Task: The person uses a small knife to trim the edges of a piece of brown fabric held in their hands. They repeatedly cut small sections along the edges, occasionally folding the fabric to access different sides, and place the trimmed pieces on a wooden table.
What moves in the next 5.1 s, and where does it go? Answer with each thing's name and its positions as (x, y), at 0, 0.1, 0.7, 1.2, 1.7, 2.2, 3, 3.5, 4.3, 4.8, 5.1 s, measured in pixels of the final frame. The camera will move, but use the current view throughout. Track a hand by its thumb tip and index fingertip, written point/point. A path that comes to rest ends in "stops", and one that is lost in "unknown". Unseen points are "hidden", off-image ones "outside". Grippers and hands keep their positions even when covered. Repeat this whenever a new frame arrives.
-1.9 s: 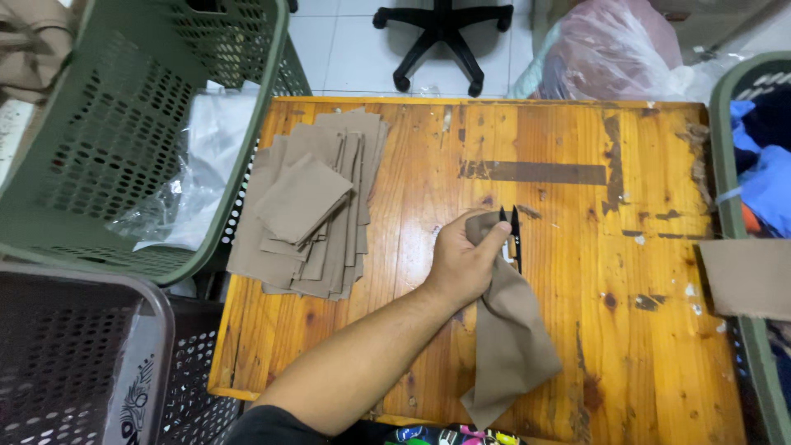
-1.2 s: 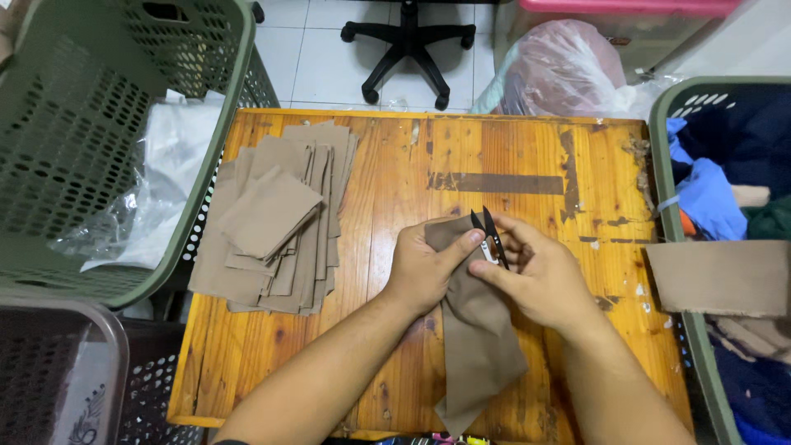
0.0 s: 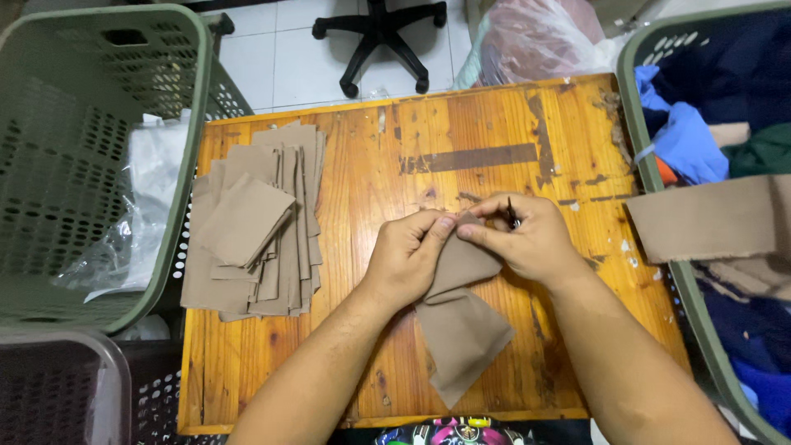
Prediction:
black thread snips: (512, 216) (515, 213) (552, 196) (531, 187) (522, 205) (509, 218) (454, 229) (452, 232) (456, 237) (455, 237) (463, 228)
brown fabric strip: (460, 303) (463, 302) (460, 256) (393, 205) (397, 208) (384, 198) (359, 191) (360, 192) (366, 194) stops
left hand: (450, 216)/(463, 224) (452, 218)/(465, 222) (427, 256)/(424, 245) (313, 191)/(292, 145) (443, 213)/(456, 218) (449, 224)/(443, 199) (411, 214)/(398, 190) (416, 223)/(406, 210) (434, 231)/(416, 211) (432, 233)/(414, 211) (424, 232)/(401, 202)
right hand: (464, 231)/(470, 208) (468, 222)/(475, 209) (511, 186)/(508, 192) (504, 192)/(503, 198) (491, 208)/(490, 208) (463, 231)/(469, 214) (456, 230)/(443, 224) (444, 237)/(447, 221) (447, 235)/(452, 227) (444, 234)/(451, 227) (457, 226)/(460, 220)

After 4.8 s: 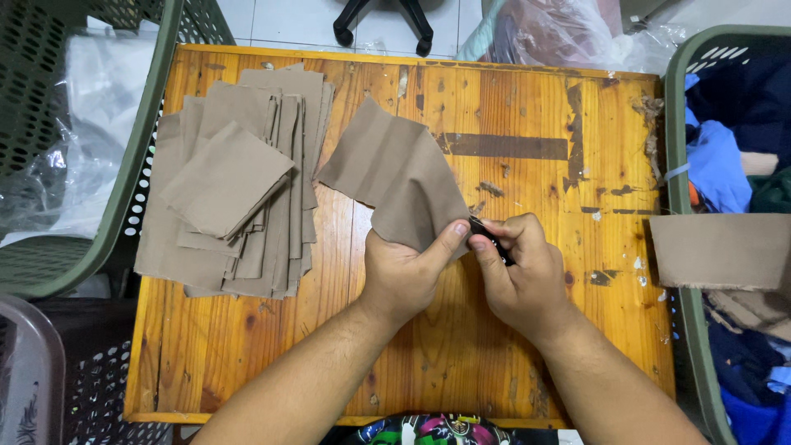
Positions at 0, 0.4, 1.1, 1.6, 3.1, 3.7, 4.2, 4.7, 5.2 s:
black thread snips: (491, 239) (500, 229) (523, 228) (530, 253) (572, 204) (588, 201) (551, 222) (516, 225) (513, 249)
brown fabric strip: (395, 174) (397, 177) (409, 178) (409, 193) (476, 243) (473, 260) (483, 276) (461, 279) (471, 296)
left hand: (467, 231)/(449, 201) (459, 229)/(435, 189) (467, 234)/(448, 193) (359, 162)/(364, 133) (456, 224)/(460, 198) (456, 210)/(463, 204) (467, 238)/(477, 223) (462, 215)/(469, 216) (481, 232)/(485, 245)
right hand: (478, 233)/(487, 227) (493, 226)/(498, 220) (484, 233)/(489, 232) (509, 276)/(522, 275) (540, 209)/(536, 195) (607, 193)/(553, 169) (507, 232)/(511, 226) (525, 222)/(486, 208) (501, 246)/(496, 225)

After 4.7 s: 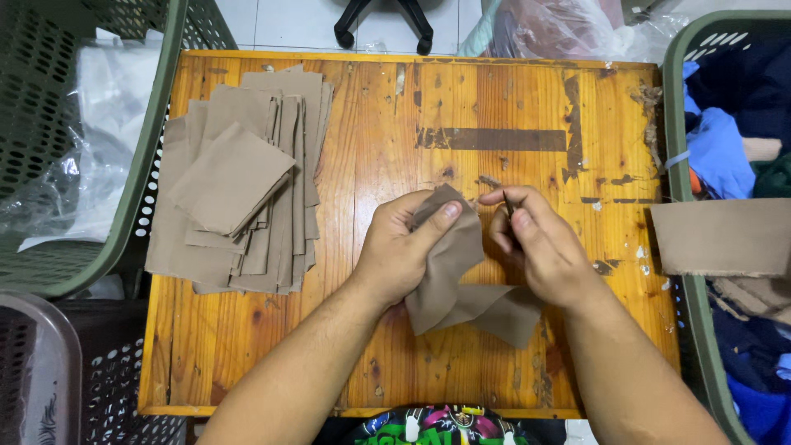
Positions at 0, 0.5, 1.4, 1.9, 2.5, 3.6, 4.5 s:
black thread snips: (510, 215) (509, 239) (506, 249) (517, 239) (522, 231) (563, 200) (599, 184)
brown fabric strip: (457, 269) (467, 285) (465, 297) (464, 298) (468, 279) (475, 278) (485, 280)
left hand: (457, 207)/(465, 208) (475, 222)/(480, 235) (475, 233)/(479, 255) (481, 237)/(484, 257) (478, 228)/(472, 217) (486, 229)/(486, 228) (477, 226)/(482, 238)
right hand: (519, 212)/(482, 199) (496, 237)/(492, 216) (491, 251)/(496, 235) (512, 236)/(515, 222) (510, 229)/(502, 201) (526, 205)/(524, 182) (565, 168)/(557, 169)

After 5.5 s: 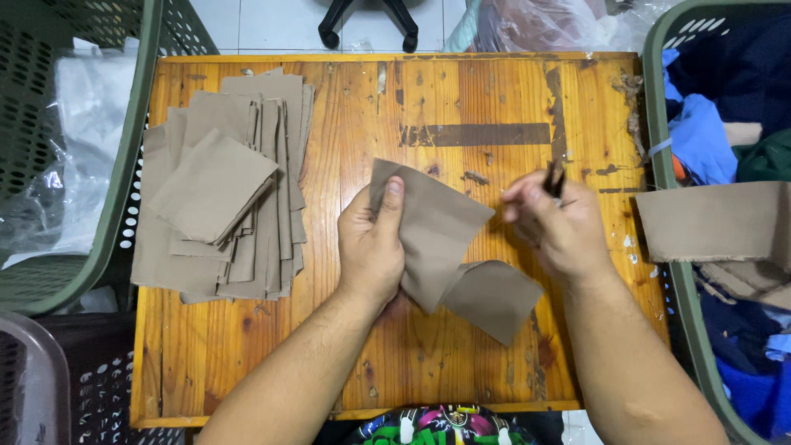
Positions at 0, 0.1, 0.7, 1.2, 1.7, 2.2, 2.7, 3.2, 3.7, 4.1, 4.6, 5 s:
black thread snips: (555, 185) (524, 208) (487, 251) (564, 228) (565, 285) (577, 285) (525, 291) (513, 276) (506, 284) (497, 254) (466, 258) (470, 250)
brown fabric strip: (445, 247) (443, 246) (428, 234) (466, 235) (491, 291) (441, 250) (408, 245) (404, 265) (406, 260) (394, 265) stops
left hand: (392, 182)/(403, 205) (384, 180)/(398, 202) (349, 178)/(373, 164) (426, 222)/(417, 171) (437, 242)/(452, 218) (365, 264)/(358, 180) (395, 304)/(353, 284) (383, 310)/(329, 251) (324, 276)/(330, 249) (340, 265)/(339, 252) (353, 240)/(336, 230) (398, 280)/(389, 250)
right hand: (520, 188)/(507, 192) (485, 220)/(487, 203) (451, 277)/(459, 242) (518, 215)/(523, 208) (527, 264)/(501, 247) (502, 288)/(504, 245) (460, 279)/(472, 246) (444, 284)/(465, 266) (440, 259)/(448, 267) (439, 263)/(449, 221) (404, 278)/(413, 241) (410, 295)/(421, 237)

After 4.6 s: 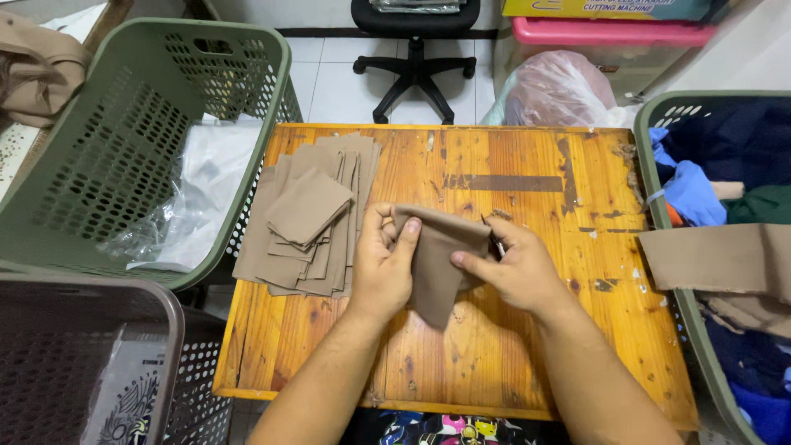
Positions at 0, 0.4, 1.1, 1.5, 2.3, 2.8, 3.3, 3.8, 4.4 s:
black thread snips: (496, 242) (498, 238) (506, 253) (481, 252) (472, 246) (357, 244) (366, 248) (381, 252) (391, 253)
brown fabric strip: (439, 257) (438, 254) (441, 281) (425, 280) (305, 207) stops
left hand: (418, 225)/(407, 219) (446, 259)/(440, 239) (437, 279)/(439, 261) (388, 276)/(394, 234) (323, 218)/(292, 192) (376, 254)/(378, 252) (376, 244)/(391, 255) (391, 253)/(406, 268) (401, 255)/(414, 270)
right hand: (451, 255)/(458, 231) (454, 269)/(464, 229) (493, 252)/(467, 218) (438, 274)/(444, 234) (457, 246)/(432, 235) (419, 267)/(421, 225) (436, 220)/(440, 186) (580, 164)/(609, 139) (485, 312)/(487, 254)

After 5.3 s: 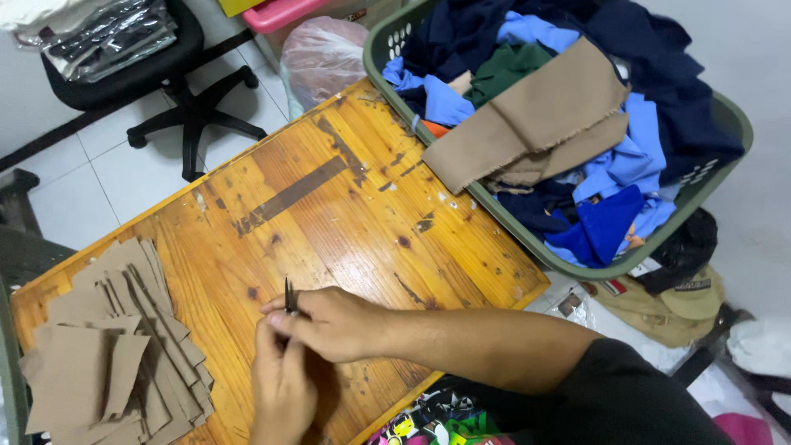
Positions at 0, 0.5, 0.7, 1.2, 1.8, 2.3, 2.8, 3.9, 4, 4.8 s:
black thread snips: (290, 303) (460, 173) (474, 175) (397, 183) (250, 284) (205, 286) (225, 269) (232, 275) (239, 270) (245, 277)
brown fabric strip: (525, 116) (524, 114) (523, 111) (478, 140) (273, 287) (250, 289) (276, 294) (263, 298) (267, 299) (286, 309)
left hand: (293, 333)/(300, 315) (328, 324)/(324, 305) (328, 326)/(324, 307) (327, 297)/(307, 257) (144, 305)/(144, 304) (161, 337)/(154, 346) (167, 322)/(123, 291) (152, 315)/(142, 302) (147, 315)/(132, 302) (200, 308)/(190, 290)
right hand: (274, 319)/(262, 308) (472, 188)/(442, 165) (486, 183)/(472, 162) (418, 189)/(412, 179) (237, 308)/(223, 290) (175, 303)/(171, 295) (213, 317)/(187, 273) (208, 300)/(210, 293) (213, 294)/(215, 288) (229, 310)/(204, 276)

